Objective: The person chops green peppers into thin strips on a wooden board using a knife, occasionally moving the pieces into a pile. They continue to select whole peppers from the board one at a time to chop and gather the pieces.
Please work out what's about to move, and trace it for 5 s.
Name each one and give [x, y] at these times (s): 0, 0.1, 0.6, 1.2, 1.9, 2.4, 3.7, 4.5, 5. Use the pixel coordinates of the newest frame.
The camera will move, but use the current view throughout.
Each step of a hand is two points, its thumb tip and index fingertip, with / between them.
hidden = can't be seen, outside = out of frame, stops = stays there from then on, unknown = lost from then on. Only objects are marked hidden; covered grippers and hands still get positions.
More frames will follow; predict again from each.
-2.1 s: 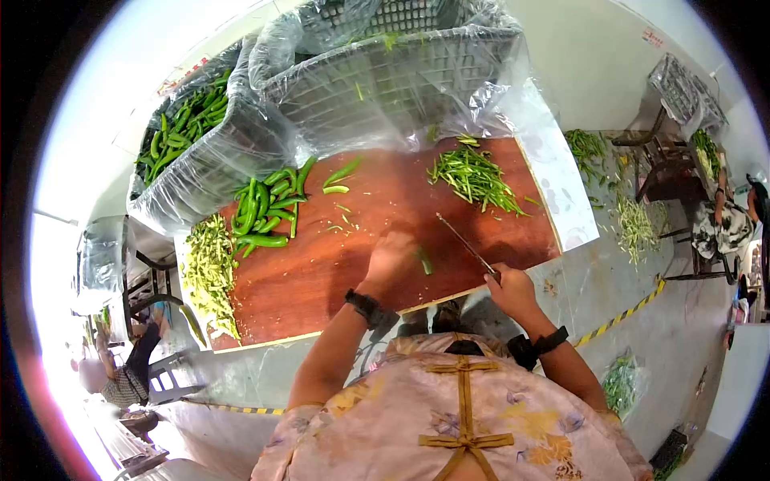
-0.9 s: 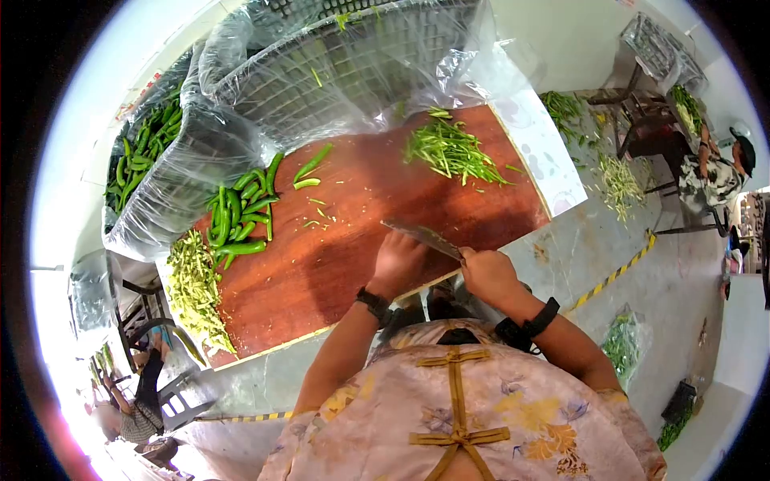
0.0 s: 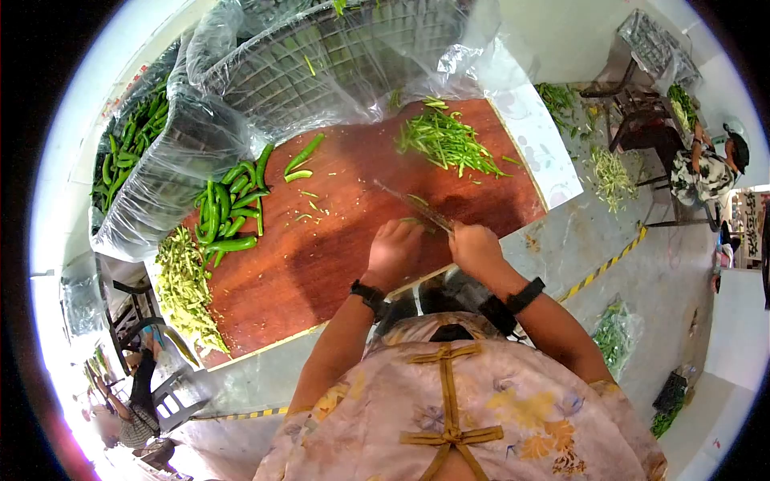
kitchen knife: [417, 208] [422, 227] [407, 219] [421, 229] [422, 231] [407, 202] [394, 211] [419, 227] [409, 226]
right hand: [450, 233]/[454, 230] [459, 249]/[463, 245] [443, 244]/[448, 244] [457, 256]/[463, 255] [459, 255]/[466, 256] [437, 234]/[446, 240] [429, 237]/[436, 241] [455, 251]/[462, 249] [449, 250]/[455, 251]

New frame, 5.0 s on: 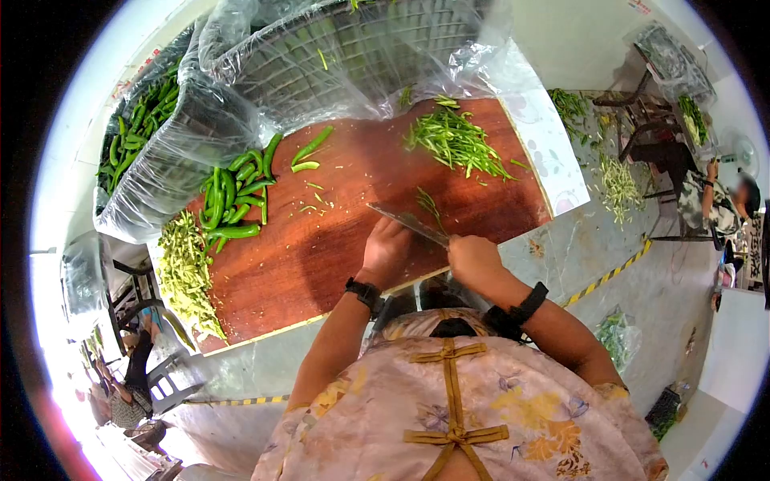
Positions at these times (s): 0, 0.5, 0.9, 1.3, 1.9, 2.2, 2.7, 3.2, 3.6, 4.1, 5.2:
kitchen knife: [413, 224] [412, 223] [393, 205] [410, 223] [409, 209] [411, 224] [411, 201] [417, 222] [402, 209] [430, 236] [448, 219]
left hand: [410, 238]/[415, 227] [406, 239]/[409, 232] [408, 239]/[413, 229] [406, 241]/[409, 231] [407, 237]/[410, 231] [409, 242]/[410, 234] [409, 235]/[410, 226] [407, 229]/[401, 231] [405, 229]/[401, 230] [375, 212]/[376, 198] [308, 174]/[309, 168]
right hand: [451, 250]/[458, 251] [448, 245]/[457, 248] [425, 231]/[434, 235] [446, 248]/[457, 252] [440, 239]/[449, 243] [444, 250]/[453, 254] [435, 225]/[444, 229] [448, 256]/[457, 258] [431, 240]/[441, 245] [465, 265]/[473, 263] [472, 251]/[482, 253]

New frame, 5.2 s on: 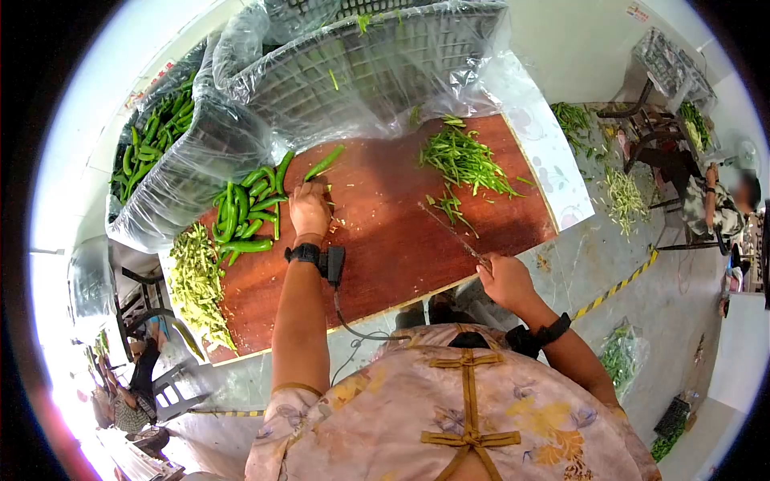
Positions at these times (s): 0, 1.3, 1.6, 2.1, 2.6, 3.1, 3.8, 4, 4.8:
kitchen knife: [456, 236] [428, 251] [428, 252] [417, 220] [425, 251] [421, 241] [412, 220] [423, 246] [427, 235]
left hand: [320, 192]/[321, 186] [422, 264]/[429, 249] [423, 266]/[428, 252] [420, 264]/[426, 251] stops
right hand: [479, 267]/[488, 268] [462, 276]/[469, 270] [462, 279]/[469, 275] [447, 255]/[454, 255] [462, 278]/[467, 280] [455, 268]/[464, 271] [440, 254]/[450, 257] [452, 275]/[463, 278] [453, 268]/[464, 273]

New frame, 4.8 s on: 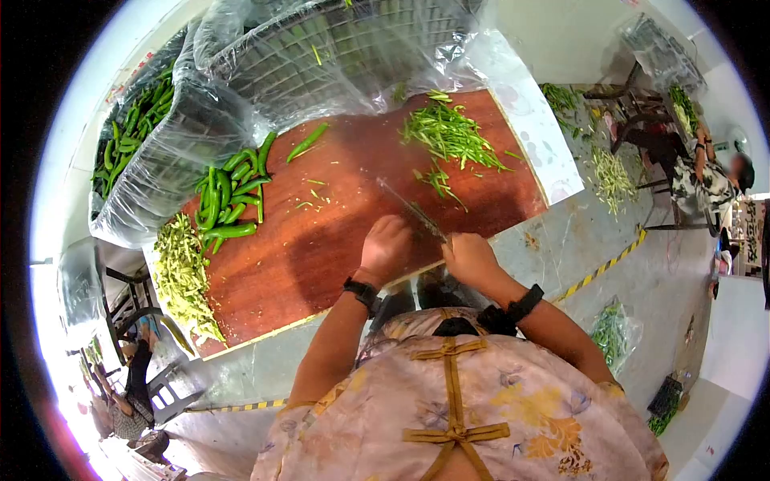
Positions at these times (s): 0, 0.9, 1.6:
kitchen knife: [415, 210] [400, 217] [438, 247]
left hand: [407, 238]/[411, 229] [409, 240]/[406, 234] [353, 240]/[355, 228]
right hand: [443, 242]/[455, 248] [436, 251]/[444, 252] [463, 265]/[467, 258]

